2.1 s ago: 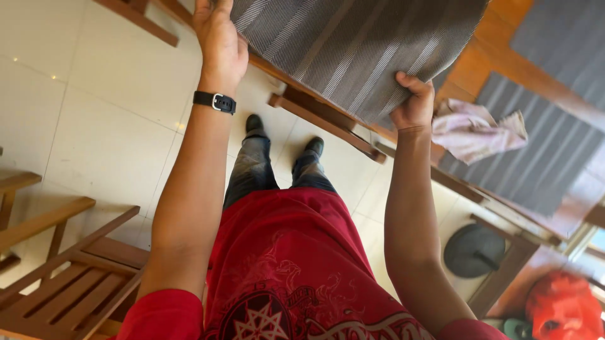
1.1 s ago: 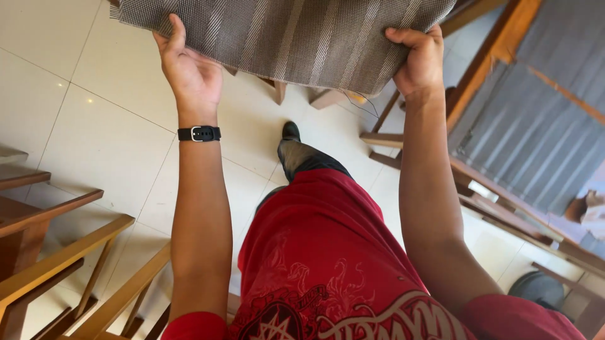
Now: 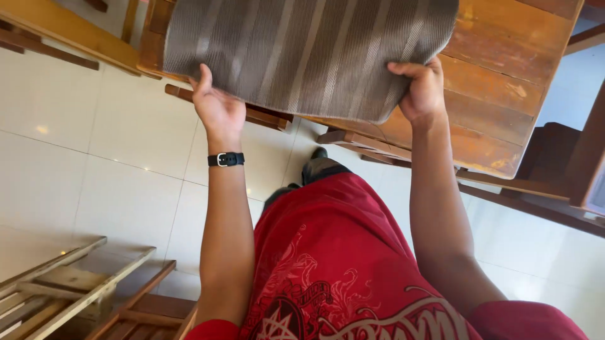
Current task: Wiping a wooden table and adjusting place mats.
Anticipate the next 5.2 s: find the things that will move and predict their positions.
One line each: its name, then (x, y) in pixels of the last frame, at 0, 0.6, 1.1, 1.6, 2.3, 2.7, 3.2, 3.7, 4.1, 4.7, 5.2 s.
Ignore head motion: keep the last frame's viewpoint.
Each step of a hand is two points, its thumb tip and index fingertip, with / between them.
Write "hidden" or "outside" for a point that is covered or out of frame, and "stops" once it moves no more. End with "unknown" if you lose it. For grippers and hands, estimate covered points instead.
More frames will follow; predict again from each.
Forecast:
gray striped woven placemat: (307, 49) outside outside outside stops
left hand: (201, 65)/(190, 63) outside outside outside (407, 80)/(401, 79) (404, 110)/(397, 108) (402, 105)/(398, 101) unknown
right hand: (395, 67)/(400, 42) outside outside outside (441, 119)/(444, 109) (437, 149)/(442, 139) (441, 139)/(445, 128) (538, 65)/(542, 64) (517, 45)/(524, 36) (459, 68)/(484, 62) (456, 71)/(482, 64)

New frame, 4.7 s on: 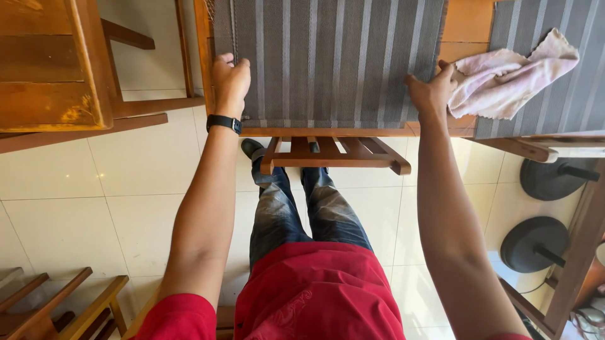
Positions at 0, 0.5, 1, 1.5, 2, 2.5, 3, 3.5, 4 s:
gray striped placemat with a small dark mark: (333, 57) (336, 56) (346, 52) (239, 87) (94, 213) (87, 250) (166, 184) (398, 104) outside
left hand: (246, 60)/(232, 55) (257, 54)/(240, 51) (262, 47)/(251, 42) (151, 103)/(137, 106) (17, 247)/(8, 254) (26, 286)/(17, 293) (85, 212)/(77, 215) (268, 98)/(258, 95) (326, 0)/outside
right hand: (408, 79)/(446, 62) (405, 83)/(444, 65) (420, 75)/(424, 73) (342, 84)/(346, 79) (234, 136)/(230, 119) (192, 174)/(184, 159) (291, 150)/(293, 139) (479, 131)/(490, 122) (525, 31)/(535, 18)

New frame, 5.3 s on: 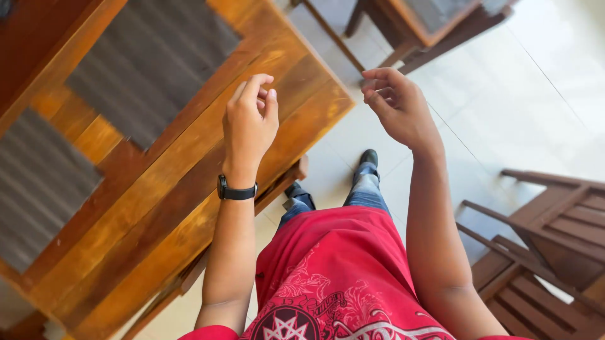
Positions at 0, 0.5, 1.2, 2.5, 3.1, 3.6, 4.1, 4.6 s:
gray striped woven placemat: (440, 11) (440, 11) (440, 11) (222, 69) (219, 62) (219, 63) (211, 74) (172, 111)
left hand: (272, 91)/(271, 80) (170, 183)/(166, 174) (154, 102)/(152, 94) (227, 66)/(219, 59) (193, 113)/(171, 120) (192, 108)/(179, 113) (198, 109)/(193, 122) (150, 151)/(147, 157)
right hand: (368, 94)/(365, 77) (266, 180)/(260, 166) (257, 120)/(259, 109) (302, 52)/(306, 34) (299, 48)/(296, 36) (297, 55)/(289, 47) (284, 58)/(279, 49) (240, 82)/(240, 75)

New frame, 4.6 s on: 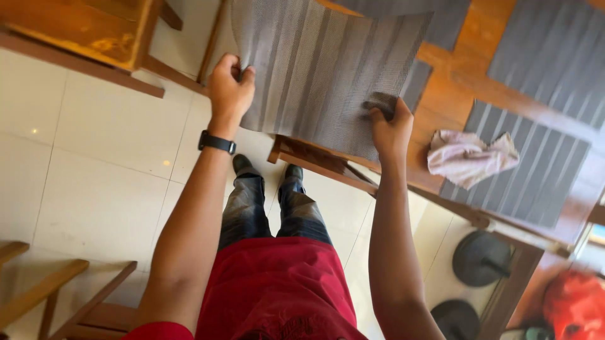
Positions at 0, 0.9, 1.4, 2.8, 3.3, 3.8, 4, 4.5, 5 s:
gray striped woven placemat: (321, 76) (240, 155) (243, 128) (200, 21) stops
left hand: (251, 66)/(242, 68) (156, 183)/(149, 192) (144, 136)/(135, 146) (162, 9)/(159, 4) (329, 50)/(329, 47) (406, 146)/(405, 143) (408, 154)/(407, 150) (383, 140)/(373, 138) (378, 132)/(375, 130)
right hand: (377, 106)/(382, 102) (321, 130)/(317, 116) (327, 103)/(324, 89) (298, 83)/(307, 68) (383, 141)/(393, 130) (434, 221)/(442, 212) (440, 216)/(446, 208) (416, 197)/(420, 190) (408, 207)/(413, 198)

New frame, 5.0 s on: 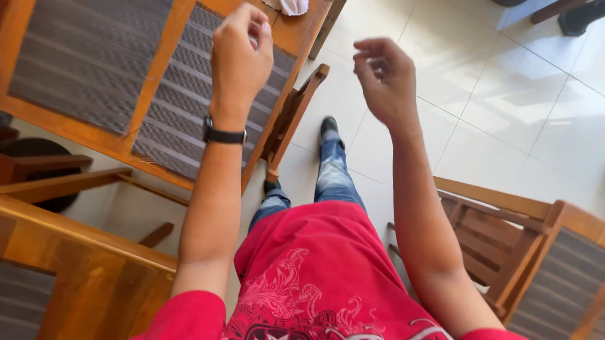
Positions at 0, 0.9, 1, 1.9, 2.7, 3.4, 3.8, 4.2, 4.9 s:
pale pink cleaning cloth: (288, 6) outside outside (89, 292) (67, 301) (72, 242) (85, 228) (82, 197) (30, 163)
left hand: (266, 17)/(262, 18) outside outside (97, 301)/(47, 314) (73, 309)/(50, 316) (13, 259)/(40, 242) outside/(14, 239) (80, 227)/(69, 215) (9, 213)/(14, 201)
right hand: (359, 55)/(357, 42) (377, 29)/(382, 9) (357, 30)/outside (103, 276)/(80, 280) (75, 273)/(46, 289) (98, 204)/(87, 203) (133, 181)/(124, 176) (83, 156)/(79, 152) (49, 99)/(49, 96)

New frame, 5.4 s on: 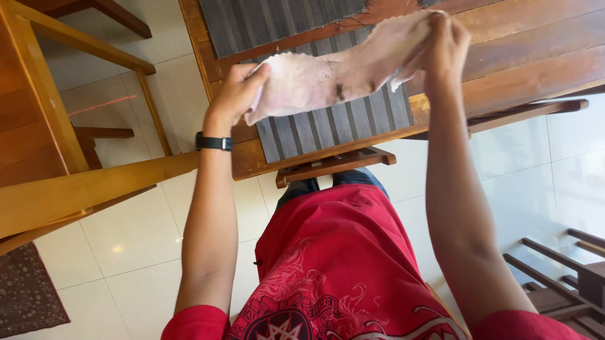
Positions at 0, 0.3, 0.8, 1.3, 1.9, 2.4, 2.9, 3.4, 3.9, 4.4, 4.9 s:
gray striped woven placemat: (329, 96) (329, 96) (329, 96) (329, 96) (329, 96) (329, 96) (329, 96) (294, 103) (323, 87) (316, 85) (316, 85)
pale pink cleaning cloth: (340, 74) (329, 68) (351, 58) (357, 41) (327, 76) (329, 75) (336, 72) (293, 88) (350, 66) (318, 81) (309, 92)
left hand: (271, 69)/(273, 81) (338, 46)/(339, 61) (347, 71)/(349, 65) (317, 48)/(326, 38) (289, 51)/(290, 37) (255, 71)/(250, 59) (251, 78)/(251, 65) (257, 78)/(251, 69) (279, 83)/(273, 66) (279, 87)/(274, 65) (283, 88)/(274, 64)
right hand: (435, 20)/(421, 22) (352, 50)/(334, 51) (371, 55)/(371, 13) (385, 17)/(395, 10) (336, 45)/(349, 21) (307, 69)/(309, 51) (331, 62)/(327, 46) (282, 88)/(278, 70) (340, 59)/(341, 48) (307, 85)/(308, 67) (298, 102)/(295, 81)

